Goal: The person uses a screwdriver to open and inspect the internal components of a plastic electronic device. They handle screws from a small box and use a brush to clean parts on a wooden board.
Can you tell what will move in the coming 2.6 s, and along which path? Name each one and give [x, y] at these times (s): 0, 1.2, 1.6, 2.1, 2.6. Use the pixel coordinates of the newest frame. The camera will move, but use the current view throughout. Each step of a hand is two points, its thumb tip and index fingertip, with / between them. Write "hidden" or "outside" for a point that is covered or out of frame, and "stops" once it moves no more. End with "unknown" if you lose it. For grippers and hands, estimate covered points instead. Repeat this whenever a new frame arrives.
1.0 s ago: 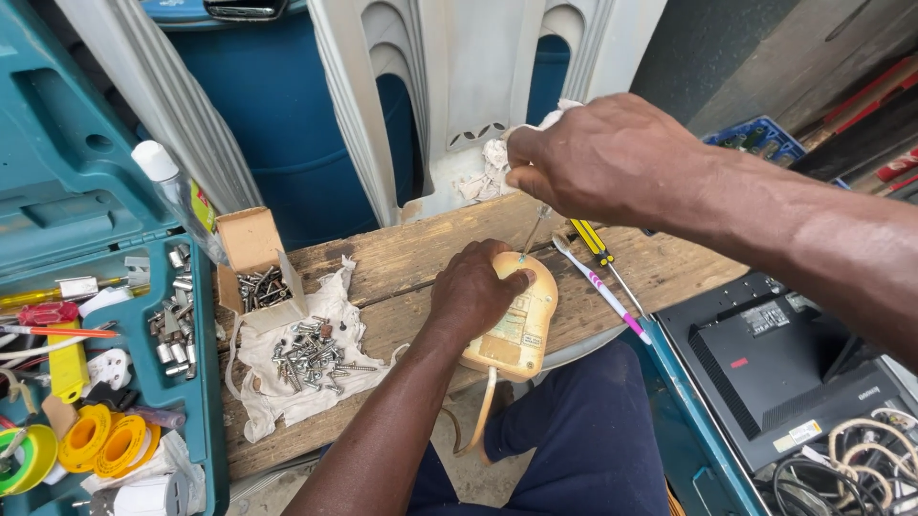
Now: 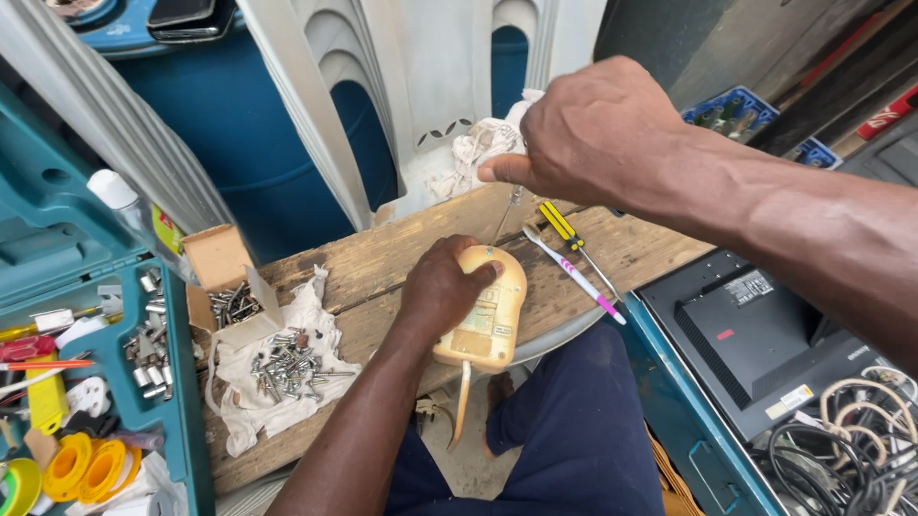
clear-handled screwdriver: [515, 196] [497, 179] [505, 184] [505, 183] [490, 189]
right hand: [480, 168]/[586, 160] [479, 163]/[480, 142] [488, 166]/[481, 83] [498, 172]/[493, 110] [455, 161]/[487, 133]

